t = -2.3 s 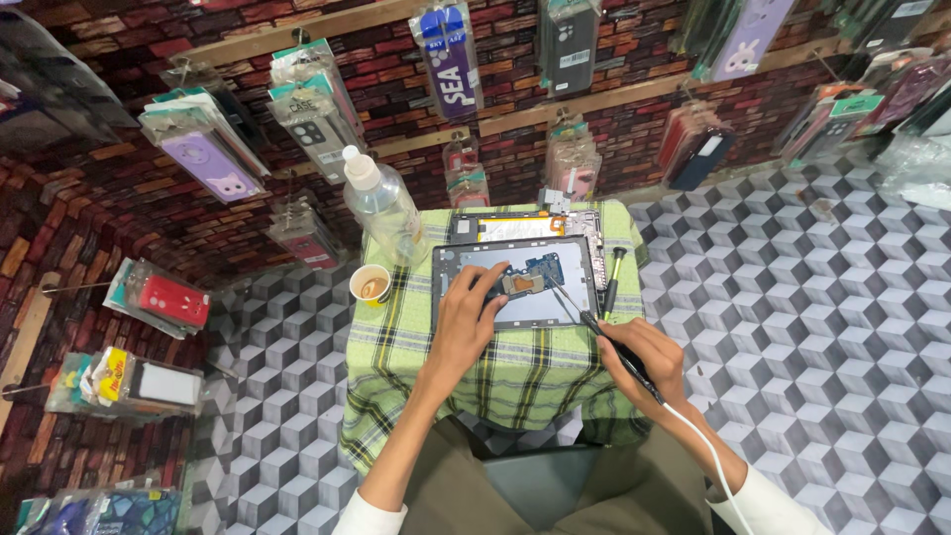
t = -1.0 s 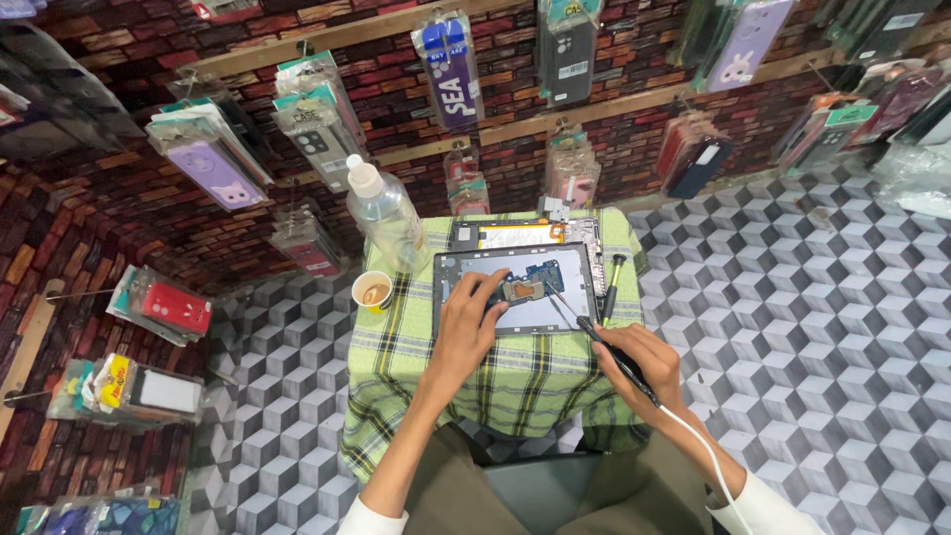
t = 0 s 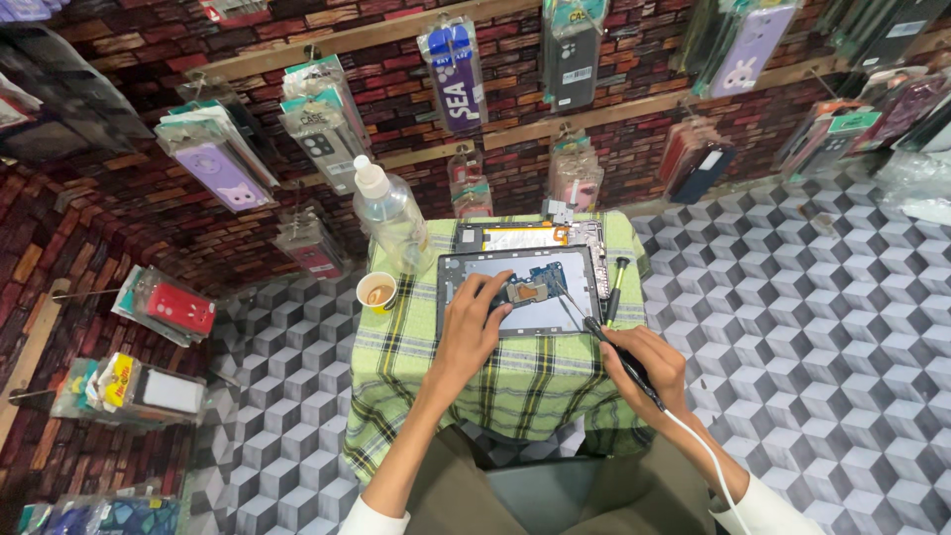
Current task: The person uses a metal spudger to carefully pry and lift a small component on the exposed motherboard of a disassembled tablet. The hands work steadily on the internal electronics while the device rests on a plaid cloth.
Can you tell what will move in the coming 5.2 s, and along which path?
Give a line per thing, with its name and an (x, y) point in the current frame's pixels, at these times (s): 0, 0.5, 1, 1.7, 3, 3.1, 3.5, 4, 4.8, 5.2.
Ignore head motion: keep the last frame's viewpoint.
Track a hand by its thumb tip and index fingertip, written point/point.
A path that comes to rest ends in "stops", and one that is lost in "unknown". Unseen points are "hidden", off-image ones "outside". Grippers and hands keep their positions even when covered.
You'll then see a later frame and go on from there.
small blue circuit board: (530, 287) (529, 288) (527, 290) (525, 289) (524, 289) (524, 289) (523, 287) (528, 287) (522, 294) (527, 306)
left hand: (507, 307)/(509, 272) (506, 307)/(507, 271) (502, 309)/(506, 274) (500, 308)/(502, 274) (501, 306)/(504, 273) (501, 306)/(504, 272) (501, 306)/(505, 271) (505, 307)/(507, 272) (503, 312)/(497, 269) (506, 328)/(482, 281)

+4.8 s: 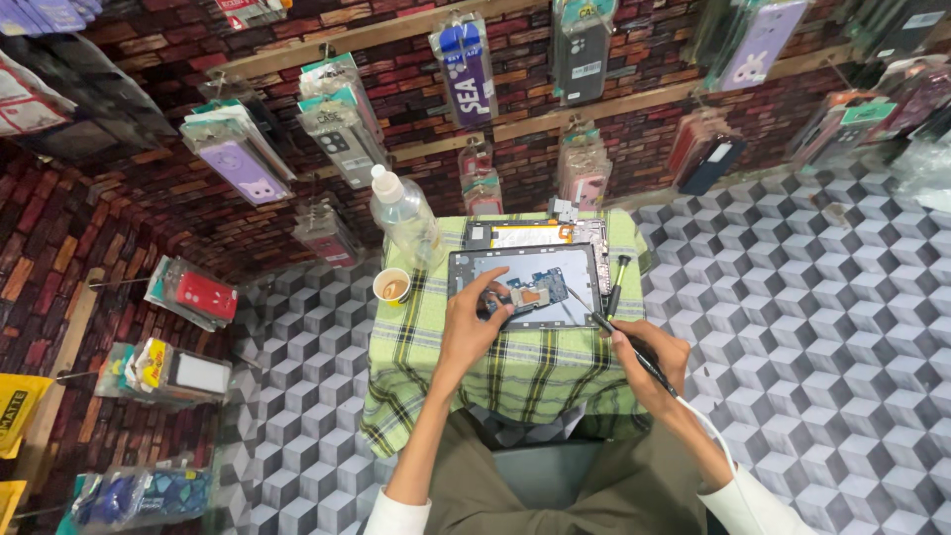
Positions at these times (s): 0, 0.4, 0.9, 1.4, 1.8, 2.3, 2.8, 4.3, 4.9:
left hand: (512, 310)/(507, 269) (514, 325)/(492, 280) (508, 314)/(492, 284) (507, 317)/(490, 276) (504, 321)/(491, 281) stops

